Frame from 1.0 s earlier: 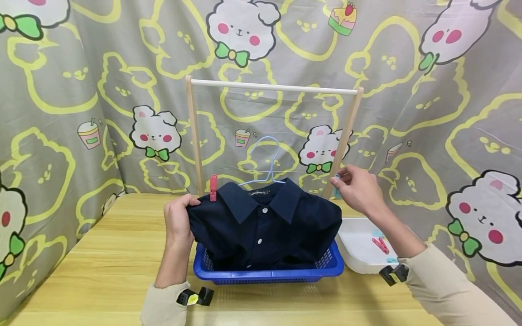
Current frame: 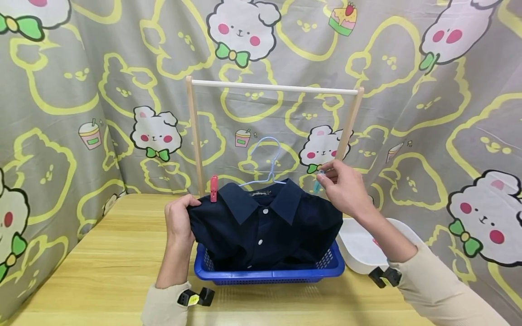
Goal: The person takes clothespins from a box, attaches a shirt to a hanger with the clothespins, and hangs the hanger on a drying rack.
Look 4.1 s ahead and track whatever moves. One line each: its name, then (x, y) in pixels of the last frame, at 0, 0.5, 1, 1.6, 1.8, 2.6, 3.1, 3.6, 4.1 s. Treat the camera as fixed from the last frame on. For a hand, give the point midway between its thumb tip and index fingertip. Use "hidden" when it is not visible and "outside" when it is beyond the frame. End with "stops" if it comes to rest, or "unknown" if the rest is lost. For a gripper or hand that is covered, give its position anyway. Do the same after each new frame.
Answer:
teal clothespin: (318, 184) (311, 185) (310, 187) (309, 189) stops
right hand: (322, 173) (317, 176) (317, 177) (316, 180) (315, 181) (313, 185) (311, 184) stops

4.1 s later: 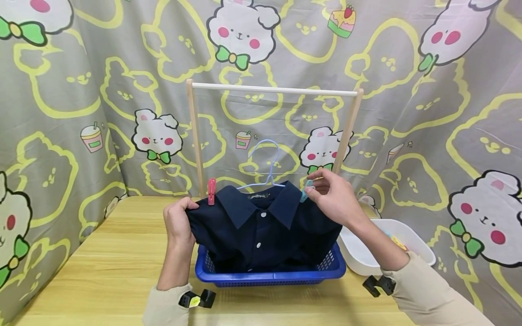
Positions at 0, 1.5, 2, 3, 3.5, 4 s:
teal clothespin: (306, 192) (302, 184) stops
right hand: (308, 184) (318, 197) (317, 202) (312, 202) (312, 200) (317, 208)

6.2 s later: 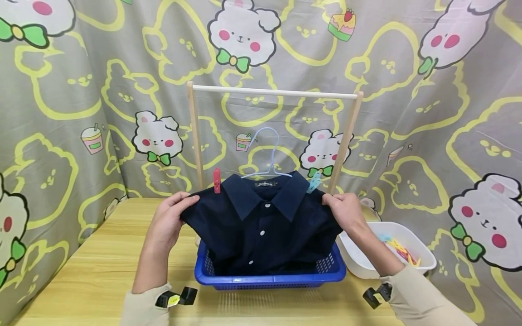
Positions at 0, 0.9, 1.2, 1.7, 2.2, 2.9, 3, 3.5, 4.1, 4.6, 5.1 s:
navy button-up shirt: (265, 226) (273, 223) (275, 224) (275, 226) (275, 227) (274, 226) (275, 227) (274, 227) (275, 227) (275, 225) (276, 220)
light blue hanger: (272, 169) (285, 163) (289, 162) (288, 166) (288, 168) (287, 168) (287, 168) (286, 169) (287, 169) (286, 166) (287, 157)
teal clothespin: (314, 183) (326, 181) (329, 181) (329, 183) (329, 184) (328, 184) (328, 184) (327, 185) (328, 185) (328, 183) (330, 174)
red clothespin: (217, 181) (232, 171) (235, 170) (235, 173) (235, 176) (235, 177) (235, 176) (234, 177) (236, 176) (236, 174) (237, 167)
left hand: (196, 199) (188, 196) (185, 196) (179, 189) (180, 148) (197, 126) (198, 128) (199, 134) stops
right hand: (331, 206) (341, 205) (343, 206) (345, 209) (345, 209) (344, 208) (344, 208) (343, 209) (345, 210) (345, 208) (347, 199)

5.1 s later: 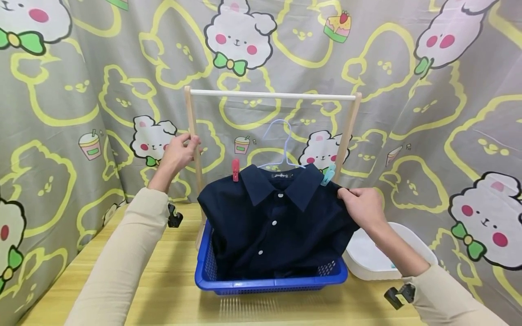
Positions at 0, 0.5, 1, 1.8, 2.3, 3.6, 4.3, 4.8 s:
navy button-up shirt: (276, 223) (280, 215) (292, 205) (309, 200) (316, 202) (318, 211) stops
light blue hanger: (285, 159) (291, 143) (311, 118) (343, 107) (352, 114) (348, 130) stops
teal clothespin: (329, 176) (336, 158) (359, 136) (390, 126) (397, 130) (391, 147) stops
red clothespin: (236, 170) (241, 154) (260, 129) (291, 118) (303, 121) (306, 136) stops
right hand: (346, 200) (351, 182) (373, 164) (403, 155) (409, 159) (408, 174) (405, 176) (402, 172)

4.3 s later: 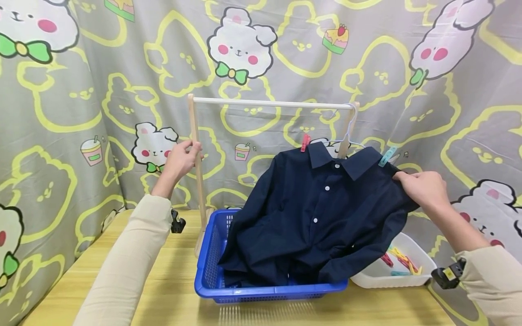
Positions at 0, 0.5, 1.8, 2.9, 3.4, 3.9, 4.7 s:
left hand: (198, 146) (198, 147) (211, 233) (215, 233) stops
right hand: (402, 182) (400, 179) (398, 181) (399, 179) (398, 182) (398, 166) (340, 182)

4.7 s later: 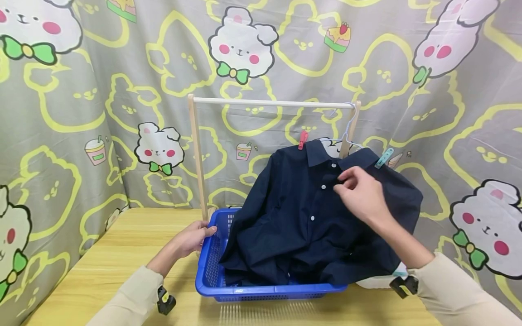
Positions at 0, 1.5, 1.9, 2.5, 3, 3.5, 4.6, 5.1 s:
navy button-up shirt: (318, 217) (318, 217) (322, 217) (327, 217) (330, 218) (332, 218) stops
right hand: (340, 182) (229, 215) (235, 232) (266, 245) (280, 258) (296, 262) (303, 264) (301, 263)

